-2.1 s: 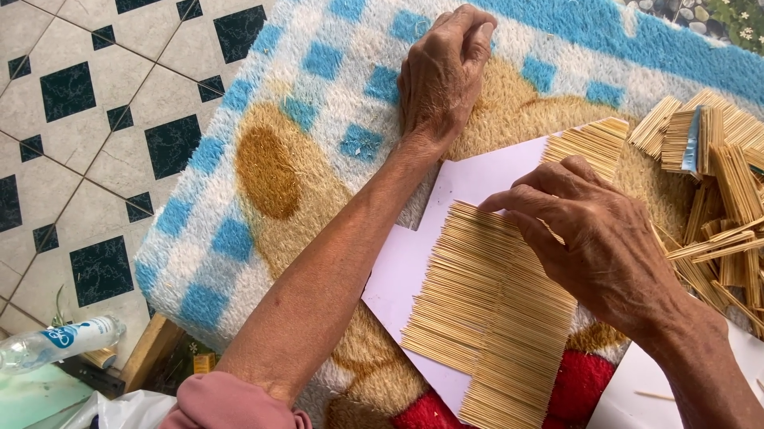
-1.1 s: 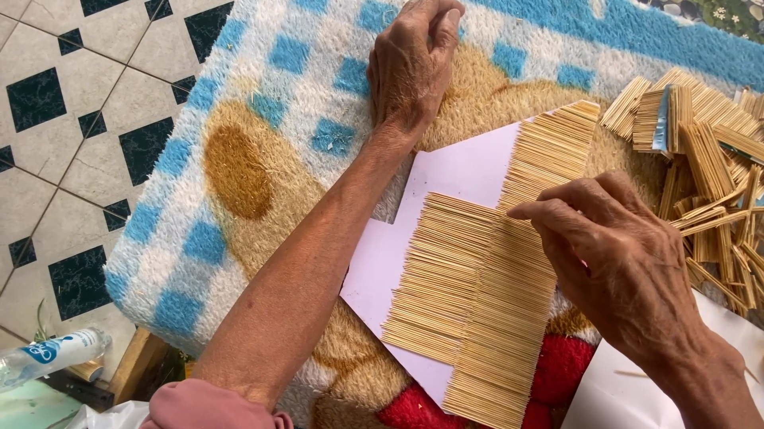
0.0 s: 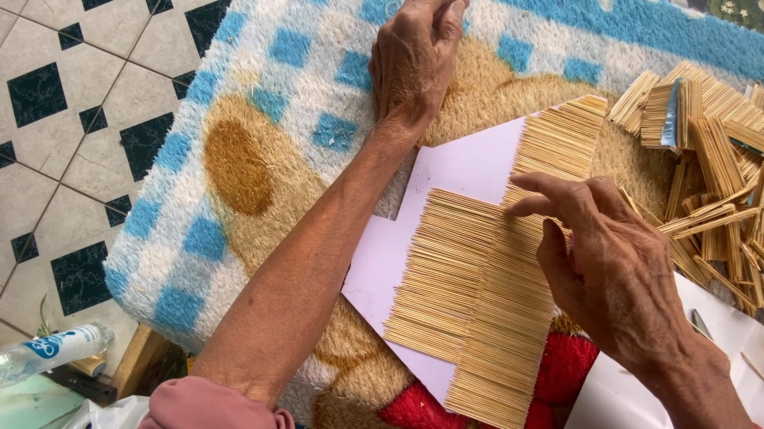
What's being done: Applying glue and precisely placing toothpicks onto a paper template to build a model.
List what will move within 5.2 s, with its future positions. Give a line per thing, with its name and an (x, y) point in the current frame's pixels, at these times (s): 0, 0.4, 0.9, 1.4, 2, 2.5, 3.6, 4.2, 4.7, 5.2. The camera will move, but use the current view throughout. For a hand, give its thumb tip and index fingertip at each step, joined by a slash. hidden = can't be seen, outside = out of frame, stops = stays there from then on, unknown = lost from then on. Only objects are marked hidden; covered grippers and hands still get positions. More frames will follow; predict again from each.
left hand: (460, 8)/(457, 5) (459, 7)/(454, 24) (456, 8)/(448, 26) (454, 13)/(446, 30) (452, 17)/(445, 33) (455, 19)/(445, 30) (480, 2)/outside outside stops
right hand: (554, 231)/(520, 182) (548, 232)/(517, 185) (545, 233)/(519, 187) (538, 235)/(512, 188) (535, 234)/(515, 192) (532, 236)/(511, 196) (640, 215)/(645, 176) outside outside outside

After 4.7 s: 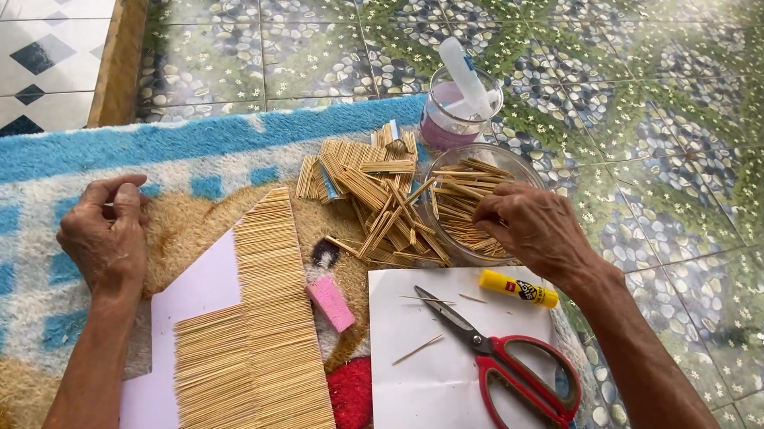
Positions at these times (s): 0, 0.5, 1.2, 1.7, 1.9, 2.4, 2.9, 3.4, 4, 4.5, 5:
left hand: (128, 189)/(137, 179) (127, 189)/(136, 179) (128, 190)/(136, 181) (128, 192)/(135, 180) (135, 192)/(143, 181) (146, 190)/(150, 180) (127, 190)/(136, 179) stops
right hand: (484, 224)/(482, 223) (492, 221)/(493, 227) (489, 231)/(487, 233) (487, 230)/(479, 225) (475, 235)/(470, 227) (473, 232)/(465, 227) (506, 244)/(495, 238) (494, 227)/(487, 228) (485, 233)/(478, 226) (493, 199)/(490, 188) (507, 181)/(499, 175)

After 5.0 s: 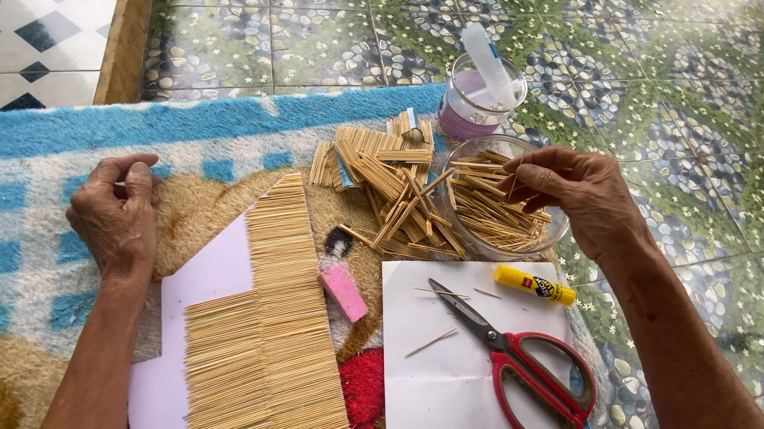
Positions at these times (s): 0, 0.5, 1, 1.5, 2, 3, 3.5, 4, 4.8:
thin wooden toothpick: (511, 188) (353, 243) (234, 295) (222, 303) (224, 305) (220, 304) (218, 304) (217, 303) (209, 303)
left hand: (141, 168)/(150, 158) (151, 178)/(161, 172) (152, 185)/(157, 182) (150, 186)/(158, 184) (154, 189)/(161, 187) (155, 186)/(156, 181) (152, 186)/(158, 188) (147, 187)/(158, 194) (149, 186)/(158, 196)
right hand: (526, 174)/(516, 167) (375, 264)/(358, 238) (260, 293)/(247, 293) (244, 293)/(235, 299) (259, 280)/(242, 283) (262, 289)/(253, 297) (257, 292)/(251, 299) (261, 291)/(252, 299) (281, 319)/(222, 275)

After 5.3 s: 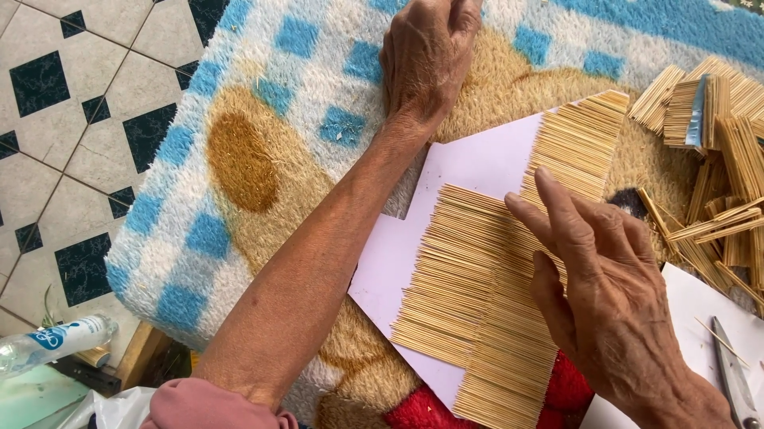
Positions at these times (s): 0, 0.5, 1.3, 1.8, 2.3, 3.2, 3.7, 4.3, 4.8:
left hand: outside/(463, 14) outside/(464, 21) (469, 4)/(460, 23) (468, 5)/(461, 21) outside/(461, 18) outside/(456, 21) outside/(456, 23) (473, 2)/(476, 1) outside
right hand: (545, 266)/(539, 184) (534, 269)/(528, 183) (525, 268)/(523, 188) (525, 265)/(523, 193) (516, 216)/(496, 153) (508, 205)/(487, 147) (528, 192)/(510, 129) (539, 159)/(515, 88) (595, 198)/(600, 134)

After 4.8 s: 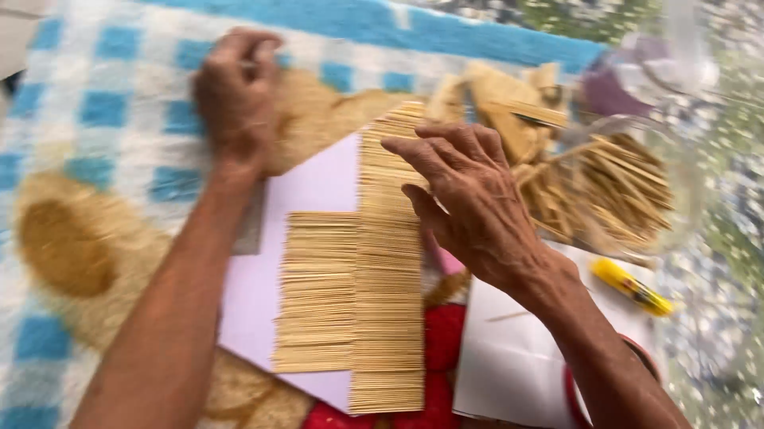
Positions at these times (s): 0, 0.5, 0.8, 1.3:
left hand: (269, 45)/(277, 42) (287, 52)/(303, 40) (291, 43)/(303, 33) (289, 44)/(303, 35)
right hand: (411, 194)/(388, 144) (700, 242)/(693, 238) (671, 247)/(672, 249) (680, 246)/(676, 250)

